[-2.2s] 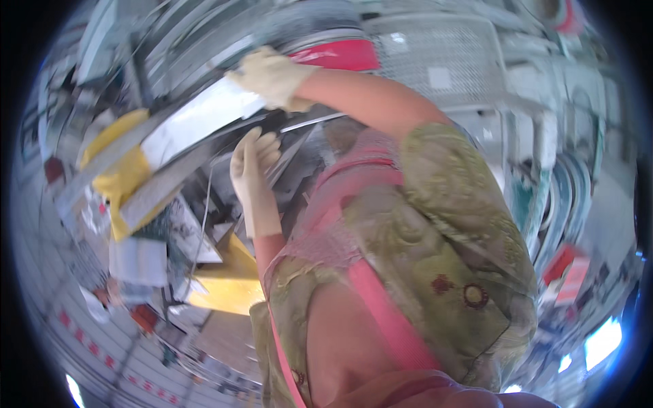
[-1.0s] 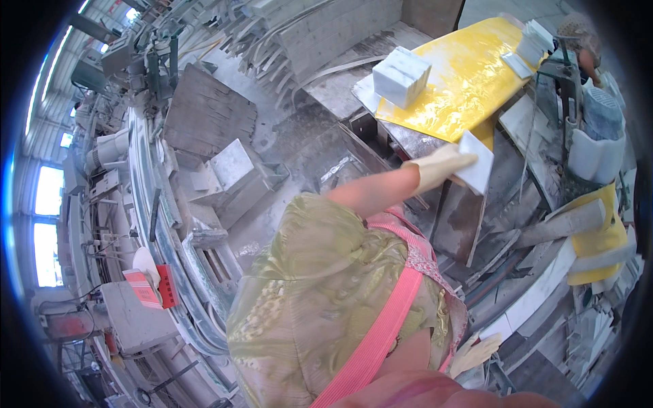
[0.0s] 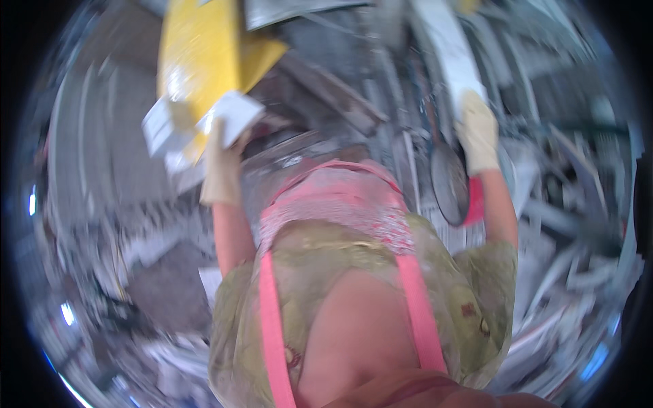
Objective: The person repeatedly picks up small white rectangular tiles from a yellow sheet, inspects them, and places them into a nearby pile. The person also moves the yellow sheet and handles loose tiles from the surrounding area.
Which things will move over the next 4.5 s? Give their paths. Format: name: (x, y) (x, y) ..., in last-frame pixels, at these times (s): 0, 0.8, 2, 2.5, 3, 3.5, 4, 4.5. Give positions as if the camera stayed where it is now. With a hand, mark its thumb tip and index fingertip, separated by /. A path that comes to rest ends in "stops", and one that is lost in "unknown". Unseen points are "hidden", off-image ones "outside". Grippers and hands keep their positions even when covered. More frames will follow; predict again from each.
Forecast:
white square marble tile: (232, 117) (168, 195) (95, 199) (95, 197) hidden hidden hidden hidden
white square marble tile: (469, 102) (331, 27) (117, 138) (79, 199) (87, 203) stops
plain white square tile: hidden (339, 30) (124, 133) (83, 194) hidden hidden hidden (101, 176)
left hand: (224, 118)/(224, 109) (159, 202)/(170, 187) (92, 204)/(95, 199) (94, 200)/(105, 204) (92, 207)/(101, 205) (97, 204)/(102, 203) (102, 199)/(106, 203) (98, 204)/(101, 208)
right hand: (464, 112)/(467, 94) (354, 24)/(359, 13) (117, 128)/(123, 125) (85, 197)/(81, 192) (99, 203)/(89, 202) (99, 189)/(90, 200) (98, 188)/(91, 202) (95, 187)/(101, 166)

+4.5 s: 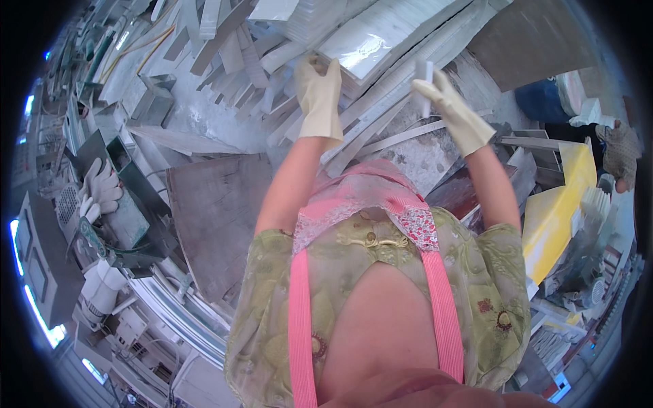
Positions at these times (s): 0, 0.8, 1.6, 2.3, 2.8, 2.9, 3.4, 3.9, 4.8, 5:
plain white square tile: (424, 88) (387, 72) (369, 79) (371, 79) (384, 84) (378, 75) (377, 78) (451, 218) (491, 347) (500, 340)
left hand: (334, 62)/(314, 61) (349, 60)/(315, 45) (336, 58)/(319, 51) (327, 57)/(321, 48) (327, 66)/(313, 52) (335, 71)/(315, 56) (356, 70)/(328, 47) (443, 176)/(428, 193) (500, 342)/(492, 340) (504, 335)/(500, 331)
right hand: (410, 82)/(423, 62) (390, 53)/(371, 62) (379, 54)/(366, 60) (377, 51)/(365, 67) (404, 62)/(382, 69) (393, 57)/(373, 66) (374, 69)/(374, 63) (433, 229)/(464, 201) (479, 352)/(499, 355) (487, 348)/(508, 348)

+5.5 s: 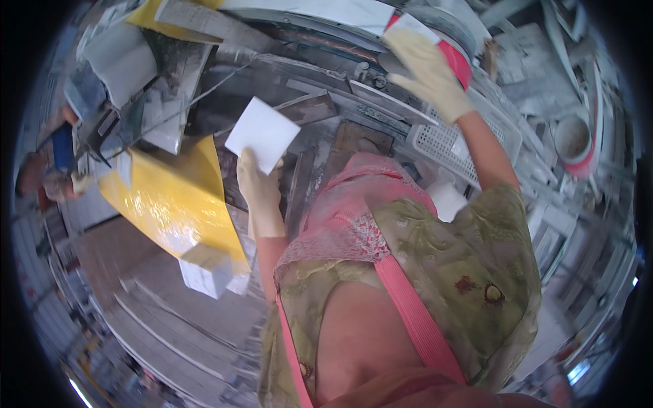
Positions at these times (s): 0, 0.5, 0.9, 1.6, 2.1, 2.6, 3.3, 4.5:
plain white square tile: (262, 135) (272, 106) (246, 138) (219, 233) hidden hidden hidden hidden
white veined square tile: (413, 31) (408, 24) (380, 14) (216, 169) (229, 230) (220, 232) (226, 234) hidden
white square marble tile: hidden hidden hidden hidden (353, 11) (353, 11) (330, 6) (207, 232)
left hand: (247, 148)/(264, 140) (256, 124)/(268, 113) (233, 162)/(237, 148) (209, 237)/(221, 234) (211, 219)/(215, 214) (208, 229)/(204, 236) (217, 233)/(210, 243) (199, 234)/(203, 230)
right hand: (396, 76)/(387, 36) (413, 36)/(397, 13) (386, 33)/(362, 10) (214, 162)/(205, 151) (239, 250)/(219, 232) (379, 26)/(361, 2) (346, 15)/(323, 1) (235, 255)/(215, 234)

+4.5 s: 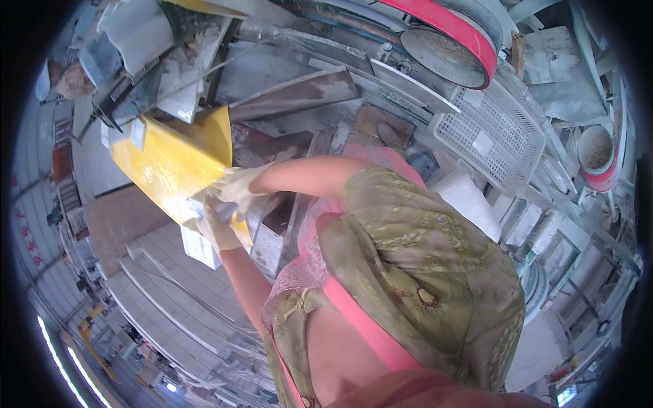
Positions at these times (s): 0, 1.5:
left hand: (203, 197)/(209, 194) (212, 205)/(208, 213)
right hand: (239, 221)/(221, 200) outside

